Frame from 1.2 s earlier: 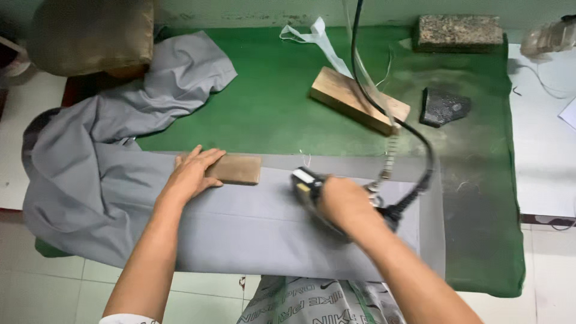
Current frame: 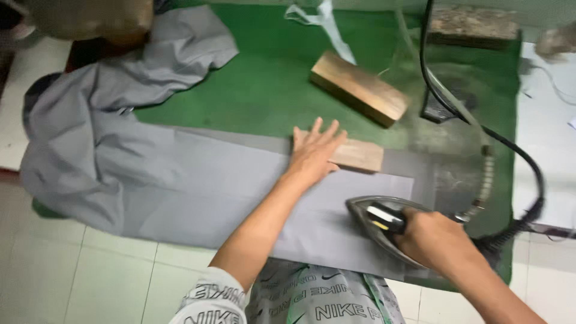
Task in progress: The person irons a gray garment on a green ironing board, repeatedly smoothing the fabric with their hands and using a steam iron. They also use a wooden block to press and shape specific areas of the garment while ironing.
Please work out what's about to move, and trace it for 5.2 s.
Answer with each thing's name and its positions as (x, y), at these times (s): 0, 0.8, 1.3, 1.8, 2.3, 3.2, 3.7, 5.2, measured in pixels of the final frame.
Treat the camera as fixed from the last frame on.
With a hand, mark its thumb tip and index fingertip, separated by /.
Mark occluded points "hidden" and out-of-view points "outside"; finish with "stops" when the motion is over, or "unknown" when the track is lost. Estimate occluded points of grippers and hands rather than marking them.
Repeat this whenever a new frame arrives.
steam iron with black handle: (400, 232) (199, 198) (338, 218) (376, 223) (423, 230) (296, 185) (309, 175) (475, 45)
small flat wooden block: (349, 154) (286, 144) (314, 145) (206, 193) (342, 214) (199, 129) (215, 133) (272, 82)
left hand: (336, 173)/(342, 133) (126, 186)/(122, 177) (312, 162)/(317, 121) (209, 211)/(209, 178) (328, 230)/(336, 194) (214, 149)/(185, 134) (219, 155)/(203, 130) (264, 110)/(259, 82)
right hand: (396, 239)/(404, 231) (177, 200)/(186, 199) (333, 225)/(334, 215) (375, 230)/(377, 223) (427, 231)/(436, 234) (279, 180)/(287, 177) (300, 169)/(303, 170) (499, 31)/(532, 15)

